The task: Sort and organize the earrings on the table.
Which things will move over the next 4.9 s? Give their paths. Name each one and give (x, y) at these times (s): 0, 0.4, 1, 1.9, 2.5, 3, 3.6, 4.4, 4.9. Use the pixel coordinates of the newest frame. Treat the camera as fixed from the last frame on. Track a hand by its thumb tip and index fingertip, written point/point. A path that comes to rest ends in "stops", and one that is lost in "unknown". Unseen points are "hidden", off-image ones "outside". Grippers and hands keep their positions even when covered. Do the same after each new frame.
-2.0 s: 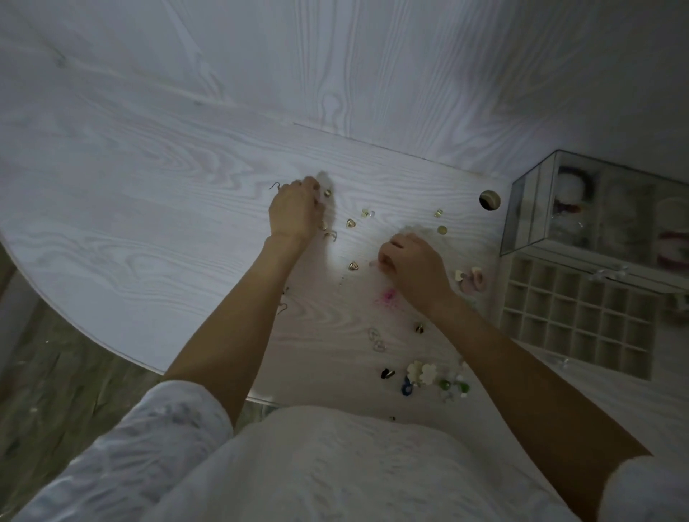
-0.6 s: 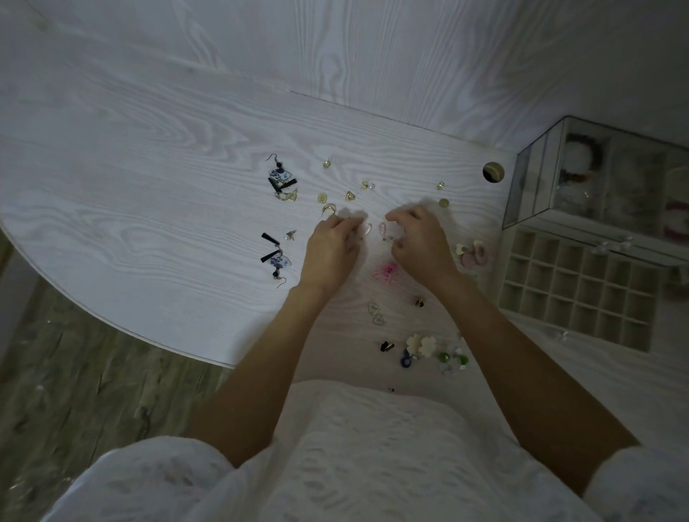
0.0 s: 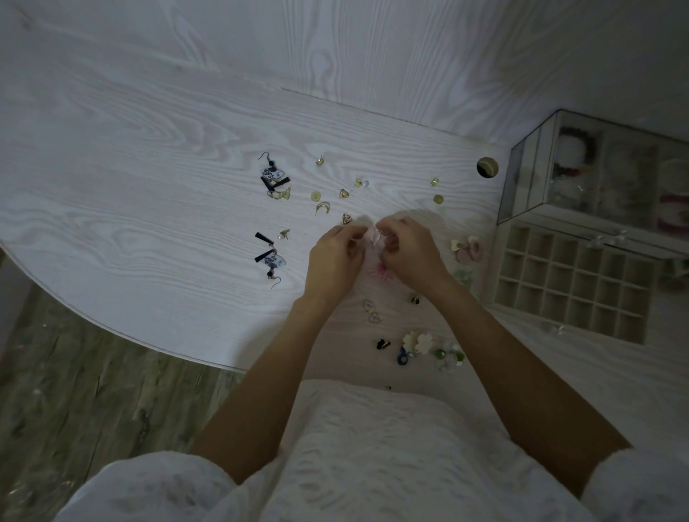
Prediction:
gold disc earring: (315, 196) (315, 196) (351, 207) (401, 222) (400, 233) stops
gold disc earring: (438, 198) hidden hidden (406, 225) (401, 224) stops
gold ball stud earring: (320, 160) (320, 160) (320, 160) (320, 160) (320, 160) (320, 160) (325, 166) (398, 186) (414, 200)
gold ball stud earring: (434, 181) (434, 181) (434, 181) (434, 181) (434, 181) (409, 196) (399, 196) (423, 196) (420, 200)
left hand: (359, 243)/(363, 230) (313, 213)/(306, 200) (332, 193)/(334, 193) (398, 213)/(401, 213) (342, 205)/(347, 196) (319, 163)/(312, 136) (319, 170)/(325, 166) (400, 186)/(398, 178) (409, 202)/(414, 188)
right hand: (388, 249)/(377, 228) (452, 208)/(442, 195) (423, 214)/(417, 214) (407, 221)/(408, 217) (448, 187)/(444, 171) (416, 199)/(408, 194) (407, 199)/(400, 196) (424, 204)/(422, 193) (420, 210)/(421, 193)

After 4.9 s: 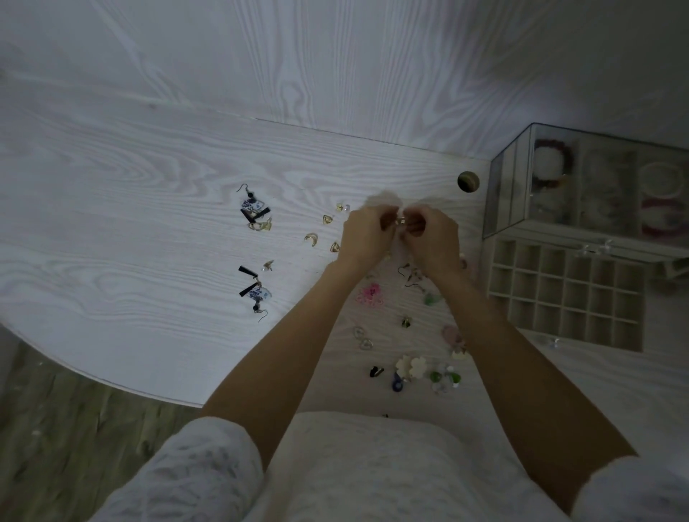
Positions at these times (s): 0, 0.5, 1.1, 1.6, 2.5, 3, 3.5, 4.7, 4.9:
gold crescent earring: (311, 238) (311, 238) (313, 240) (306, 246) (301, 276) (323, 289) stops
gold and pearl earring: (342, 207) (342, 207) (353, 225) (352, 224) (349, 224) (349, 224) (349, 224) (352, 222) (367, 222)
left hand: (392, 223)/(396, 209) (301, 242)/(295, 223) (310, 247)/(313, 233) (253, 234)/(255, 224) (292, 285)/(291, 271) (316, 291)/(316, 280) (313, 294)/(321, 274) (326, 231)/(324, 231) (337, 226)/(333, 223)
right hand: (404, 230)/(404, 213) (363, 213)/(351, 199) (359, 228)/(347, 219) (329, 239)/(320, 229) (329, 282)/(327, 280) (345, 288)/(338, 280) (341, 284)/(333, 284) (351, 228)/(346, 217) (368, 220)/(364, 219)

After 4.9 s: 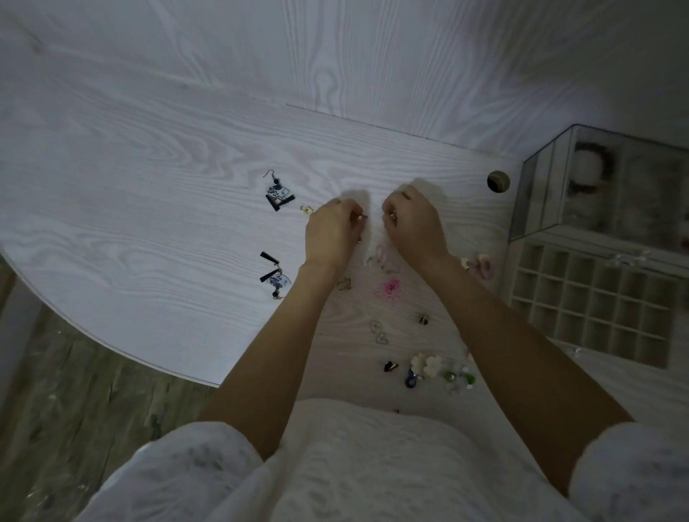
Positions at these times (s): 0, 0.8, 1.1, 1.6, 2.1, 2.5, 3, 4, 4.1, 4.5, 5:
gold heart earring: (349, 209) (349, 209) (349, 209) (349, 211) (354, 225) (348, 228) stops
gold heart earring: (355, 239) (355, 239) (355, 239) (359, 231) stops
small gold openwork earring: hidden hidden hidden hidden hidden hidden hidden (324, 265) (324, 273) (325, 319) (328, 320)
left hand: (360, 218)/(357, 215) (347, 229)/(354, 216) (291, 232)/(298, 226) (342, 214)/(348, 208) (341, 227)/(355, 219) (295, 229)/(304, 216) (297, 278)/(294, 256) (319, 272)/(319, 267) (319, 280)/(320, 275) (327, 328)/(320, 318) (278, 300)/(269, 279)
right hand: (392, 214)/(388, 213) (401, 225)/(392, 203) (386, 240)/(379, 228) (363, 220)/(365, 218) (362, 220)/(359, 217) (363, 226)/(353, 209) (327, 229)/(307, 223) (425, 296)/(414, 290) (418, 309)/(407, 302) (358, 344)/(348, 323) (333, 323)/(329, 325)

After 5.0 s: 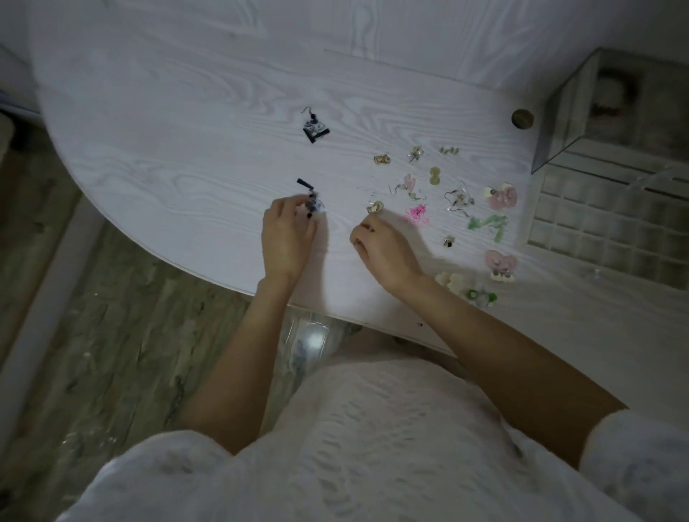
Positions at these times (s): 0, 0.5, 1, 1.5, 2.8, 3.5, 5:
blue-white earring with black tassels: (314, 127) (314, 128) (337, 139) (350, 161) (323, 205) stops
blue-white earring with black tassels: (312, 202) (302, 213) (309, 210) (313, 205) stops
small gold openwork earring: (349, 123) (349, 123) (349, 123) (349, 123) (349, 123) (345, 207) hidden
left hand: (313, 219)/(306, 200) (300, 221)/(296, 212) (308, 216)/(305, 201) (310, 213)/(308, 196) (352, 237)/(341, 218) (352, 244)/(347, 231) (399, 242)/(404, 231)
right hand: (363, 244)/(359, 247) (329, 120)/(324, 116) (339, 129)/(340, 125) (356, 139)/(356, 134) (386, 146)/(372, 137) (353, 201)/(350, 201) (474, 265)/(465, 249)

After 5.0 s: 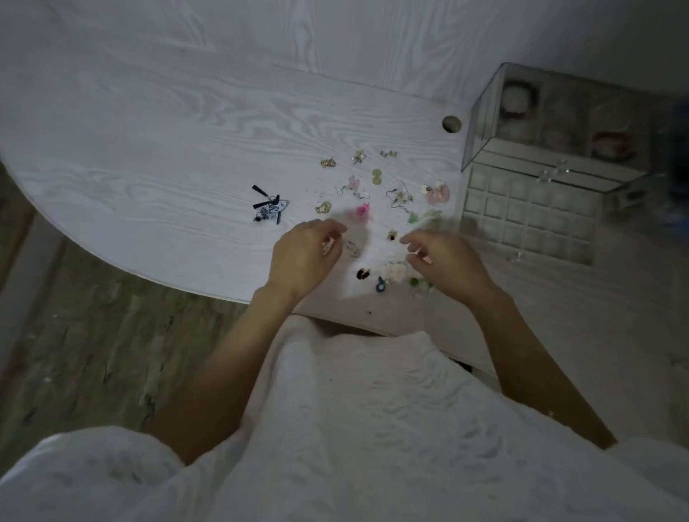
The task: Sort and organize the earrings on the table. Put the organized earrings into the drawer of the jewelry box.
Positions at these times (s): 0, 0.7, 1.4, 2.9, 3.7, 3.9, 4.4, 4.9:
pale green dangling earrings: (424, 217) (422, 210) (491, 187) (477, 181) stops
pink earrings with cream bows: (436, 257) (436, 257) (436, 257) (436, 257) (441, 255) (455, 243) (492, 188) (495, 183)
left hand: (338, 236)/(344, 226) (417, 216)/(417, 211) (418, 216)/(413, 214) (461, 194)/(469, 184) (435, 257)/(433, 243) (436, 242)/(433, 239) (490, 184)/(492, 179) (472, 199)/(489, 188)
right hand: (408, 254)/(401, 240) (438, 218)/(438, 209) (490, 183)/(496, 179) (503, 196)/(494, 188) (454, 263)/(455, 258) (475, 243)/(476, 243) (503, 188)/(506, 177) (510, 197)/(502, 179)

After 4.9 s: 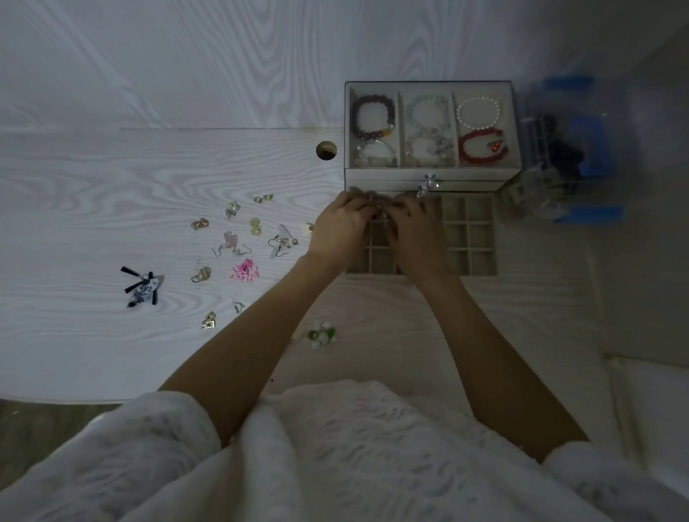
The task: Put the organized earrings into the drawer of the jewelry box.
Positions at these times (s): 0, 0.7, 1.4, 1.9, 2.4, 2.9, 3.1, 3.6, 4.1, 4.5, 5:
pink hoop earrings with bows: hidden (324, 230) (363, 232) (369, 224) (360, 234) (358, 234) (358, 234) (358, 234) (358, 234) (358, 234) hidden
star-shaped hook earring: (285, 241) (285, 241) (285, 241) (285, 241) (285, 241) (285, 241) (288, 236) (317, 225) (403, 225) (384, 234) hidden
star-shaped hook earring: (278, 243) (278, 243) (278, 243) (278, 243) (278, 243) (278, 243) (279, 246) (291, 246) (304, 247) (337, 232) (377, 227)
left hand: (359, 230)/(373, 214) (314, 238)/(308, 219) (319, 228)/(320, 224) (359, 234)/(360, 218) (343, 261)/(344, 240) (277, 253)/(265, 233) (280, 250)/(271, 242) (277, 249)/(279, 241) (296, 246)/(294, 243) (336, 234)/(328, 228) (375, 236)/(377, 224)
right hand: (394, 220)/(384, 201) (338, 237)/(333, 227) (359, 232)/(366, 234) (380, 227)/(384, 228) (370, 235)/(371, 234) (309, 241)/(290, 218) (294, 244)/(277, 220) (320, 230)/(313, 217) (401, 225)/(399, 215) (389, 238)/(390, 224) (406, 241)/(401, 227)

